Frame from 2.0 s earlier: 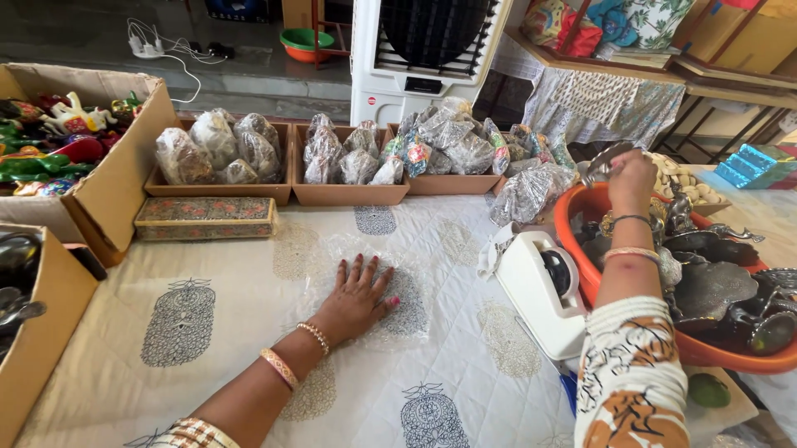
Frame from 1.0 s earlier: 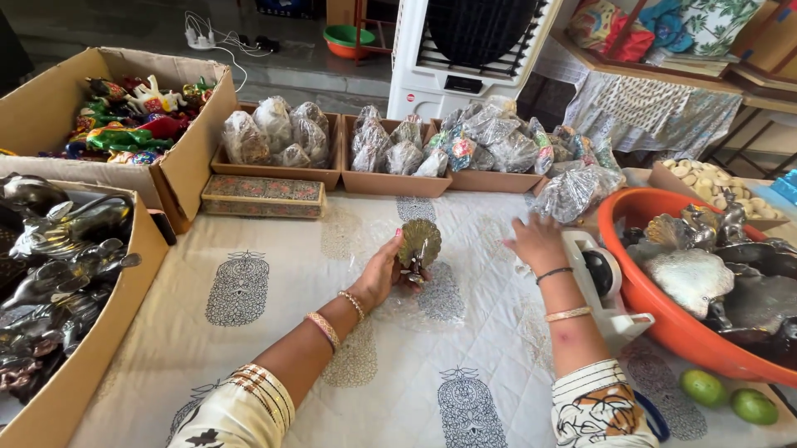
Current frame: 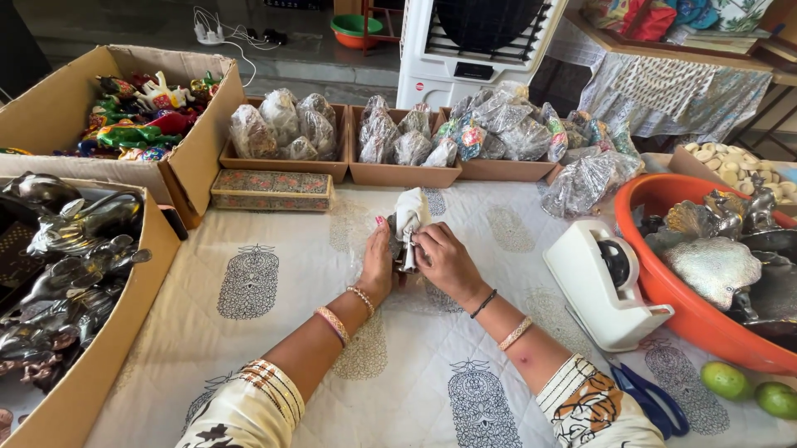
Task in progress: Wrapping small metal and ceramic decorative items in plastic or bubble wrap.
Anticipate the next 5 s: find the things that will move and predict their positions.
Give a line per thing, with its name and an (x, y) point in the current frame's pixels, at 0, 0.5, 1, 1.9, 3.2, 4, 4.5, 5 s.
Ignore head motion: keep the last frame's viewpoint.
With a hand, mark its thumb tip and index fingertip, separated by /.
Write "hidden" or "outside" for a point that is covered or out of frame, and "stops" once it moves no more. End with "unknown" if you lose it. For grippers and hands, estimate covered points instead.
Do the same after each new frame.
metal peacock figurine: (397, 246) (408, 270) (408, 268) (416, 237) (388, 239) (401, 248) (403, 231) (417, 233)
white wiping cloth: (411, 218) (415, 211) (412, 230) (456, 226) (398, 226) (412, 231) (495, 210) (523, 244)
left hand: (383, 221)/(399, 226) (400, 225)/(419, 235) (398, 231)/(414, 233) (398, 222)/(399, 218) (369, 211)/(374, 216) (386, 216)/(390, 230) (383, 209)/(387, 217) (394, 214)/(396, 215)
right hand: (420, 251)/(417, 238) (411, 246)/(408, 233) (410, 250)/(418, 242) (463, 213)/(449, 203) (403, 249)/(409, 237) (406, 244)/(409, 222) (478, 212)/(500, 226) (426, 236)/(424, 218)

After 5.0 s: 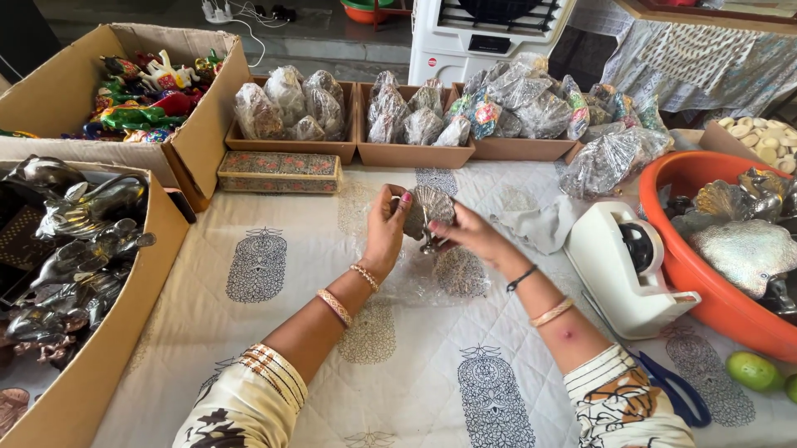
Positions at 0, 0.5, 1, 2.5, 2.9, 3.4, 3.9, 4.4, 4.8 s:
metal peacock figurine: (428, 215) (434, 207) (410, 237) (434, 237) (417, 247) (418, 244) (417, 244) stops
clear plastic wrap sheet: (426, 265) (412, 261) (407, 266) (429, 268) (423, 266) (425, 261) (422, 262) stops
left hand: (405, 196)/(407, 197) (400, 240)/(403, 215) (391, 251)/(404, 197) (423, 221)/(431, 212) (418, 239)/(423, 228) (418, 241)/(409, 217) (418, 243)/(411, 217) (417, 238)/(416, 218) (418, 234)/(416, 221)
right hand: (437, 218)/(436, 200) (437, 220)/(446, 207) (437, 251)/(418, 234) (429, 254)/(429, 229) (430, 256)/(425, 232) (431, 234)/(438, 215) (433, 222)/(432, 213) (436, 248)/(433, 239) (421, 247)/(433, 242)

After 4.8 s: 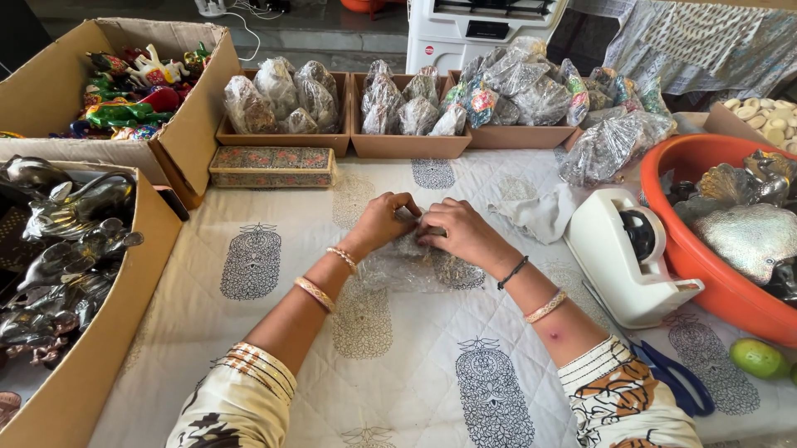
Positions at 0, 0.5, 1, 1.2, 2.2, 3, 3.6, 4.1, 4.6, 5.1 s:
metal peacock figurine: (411, 240) (408, 230) (412, 232) (414, 233) (425, 236) (420, 239) (420, 233) (428, 238) stops
clear plastic wrap sheet: (415, 258) (413, 254) (417, 253) (423, 254) (438, 254) (434, 256) (434, 254) (431, 244) (443, 244) (436, 244)
left hand: (416, 224)/(414, 211) (370, 245)/(388, 219) (388, 233)/(393, 227) (397, 230)/(401, 224) (416, 231)/(419, 214) (421, 233)/(428, 212) (424, 235)/(429, 222) (424, 233)/(429, 222) (434, 239)/(432, 225) (429, 241)/(431, 228)
right hand: (418, 238)/(430, 232) (423, 242)/(427, 230) (423, 241)/(425, 231) (424, 242)/(425, 230) (432, 227)/(433, 214) (430, 231)/(435, 217) (429, 252)/(429, 244) (436, 232)/(436, 225) (446, 225)/(452, 211) (444, 245)/(448, 233)

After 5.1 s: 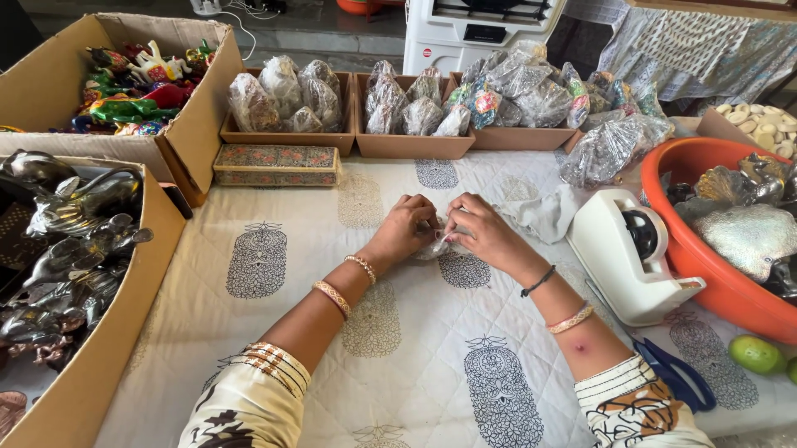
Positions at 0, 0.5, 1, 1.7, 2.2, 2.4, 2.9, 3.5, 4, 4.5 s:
left hand: (432, 238)/(434, 226) (440, 244)/(436, 225) (444, 250)/(439, 202) (440, 241)/(435, 216) (440, 242)/(434, 218) (439, 242)/(434, 218) (440, 240)/(433, 215) stops
right hand: (448, 242)/(453, 231) (445, 229)/(452, 223) (442, 235)/(442, 213) (465, 227)/(454, 218) (457, 232)/(454, 222) (460, 237)/(455, 221) (465, 235)/(454, 221) (450, 231)/(445, 216) (451, 232)/(447, 211) (446, 235)/(442, 217)

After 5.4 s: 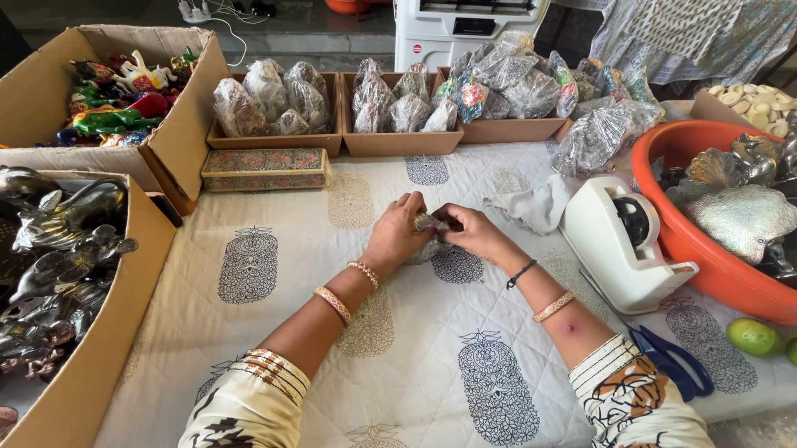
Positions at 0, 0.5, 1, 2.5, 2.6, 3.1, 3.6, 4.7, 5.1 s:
strip of clear tape: hidden hidden hidden hidden hidden (673, 265) (689, 275) (532, 268) (435, 226)
right hand: (441, 236)/(432, 222) (442, 229)/(433, 223) (439, 229)/(435, 221) (667, 255)/(677, 257) (669, 258)/(676, 255) (678, 256)/(687, 256) (684, 286)/(703, 270) (533, 274)/(531, 273) (440, 228)/(441, 229)

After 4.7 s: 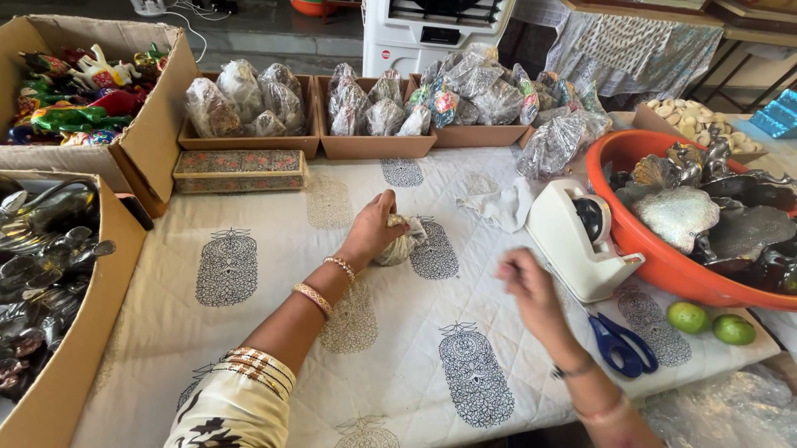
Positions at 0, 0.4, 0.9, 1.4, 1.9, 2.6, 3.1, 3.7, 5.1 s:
strip of clear tape: (503, 261) (410, 224) (406, 219) (418, 220) hidden hidden hidden hidden hidden
left hand: (408, 228)/(391, 212) (404, 228)/(392, 209) (399, 224)/(396, 207) (405, 237)/(394, 210) (404, 232)/(394, 208) (398, 238)/(395, 213) (403, 246)/(397, 214) (406, 242)/(404, 215) (402, 234)/(395, 214)
right hand: (504, 267)/(502, 266) (415, 225)/(416, 227) (411, 225)/(419, 222) (410, 226)/(426, 209) (413, 233)/(412, 217) (407, 238)/(407, 225) (411, 233)/(406, 226) (408, 235)/(406, 212) (408, 242)/(402, 222)

